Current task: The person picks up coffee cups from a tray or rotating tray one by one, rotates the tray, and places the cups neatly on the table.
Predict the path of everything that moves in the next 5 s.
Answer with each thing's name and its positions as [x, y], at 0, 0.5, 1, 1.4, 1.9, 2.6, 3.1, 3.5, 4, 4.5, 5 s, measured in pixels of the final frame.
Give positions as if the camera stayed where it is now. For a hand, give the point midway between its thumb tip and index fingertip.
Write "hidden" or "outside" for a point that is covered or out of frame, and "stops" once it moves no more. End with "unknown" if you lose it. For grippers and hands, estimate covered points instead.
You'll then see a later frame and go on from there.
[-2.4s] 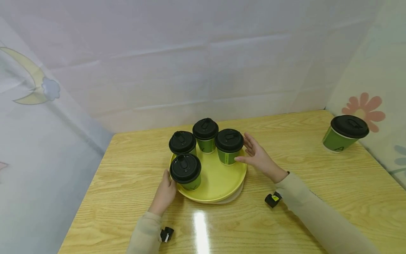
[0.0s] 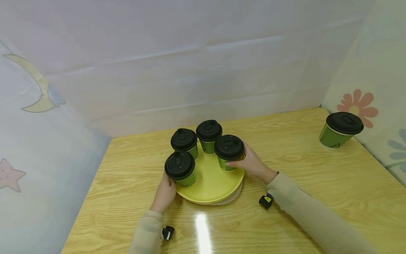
green coffee cup with black lid: hidden [240, 146] [260, 139] [272, 139] [283, 139] [292, 139] [298, 140] [301, 139] [305, 138] [307, 139] [309, 138]

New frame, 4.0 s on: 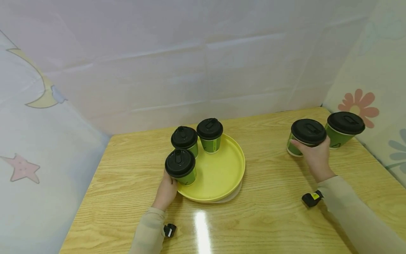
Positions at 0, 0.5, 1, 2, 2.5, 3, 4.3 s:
green coffee cup with black lid: [305, 138] [308, 138] [309, 138] [312, 136] [314, 135] [316, 135] [326, 134]
green coffee cup with black lid: [342, 130] [342, 130] [342, 130] [342, 130] [342, 130] [346, 129] [355, 128]
right hand: [314, 134] [317, 134] [318, 134] [320, 131] [322, 131] [325, 131] [335, 130]

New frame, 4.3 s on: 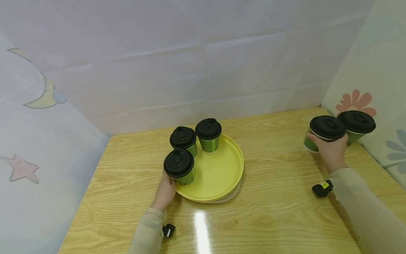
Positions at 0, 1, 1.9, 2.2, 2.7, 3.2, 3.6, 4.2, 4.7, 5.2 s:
right hand: [333, 130] [332, 133] [335, 140] [333, 143] [330, 147] [323, 147] [319, 149] [308, 146] [301, 144] [294, 142]

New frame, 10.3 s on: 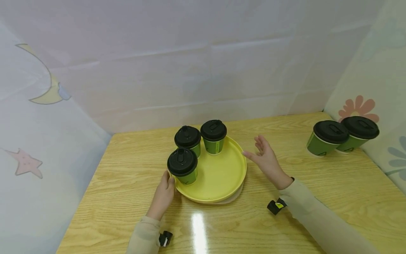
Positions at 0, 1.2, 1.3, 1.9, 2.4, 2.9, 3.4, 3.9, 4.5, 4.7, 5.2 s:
green coffee cup with black lid: [214, 137] [218, 138] [218, 138] [221, 139] [222, 140] [223, 141] [225, 142] [225, 143] [227, 144] stops
green coffee cup with black lid: [188, 142] [192, 139] [192, 139] [195, 139] [197, 138] [198, 137] [200, 137] [201, 137] [202, 136] stops
green coffee cup with black lid: [183, 167] [182, 162] [182, 162] [182, 160] [182, 158] [181, 156] [182, 154] [182, 153] [182, 153] stops

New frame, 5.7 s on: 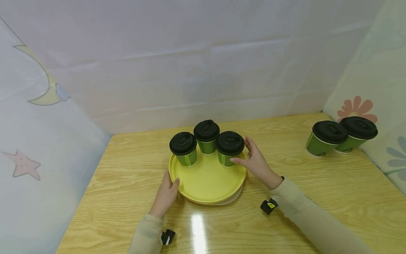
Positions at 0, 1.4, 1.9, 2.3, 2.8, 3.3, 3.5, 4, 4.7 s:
green coffee cup with black lid: hidden [230, 151] [235, 148] [243, 143] [253, 142] [263, 142] [265, 142] [273, 141] [280, 142]

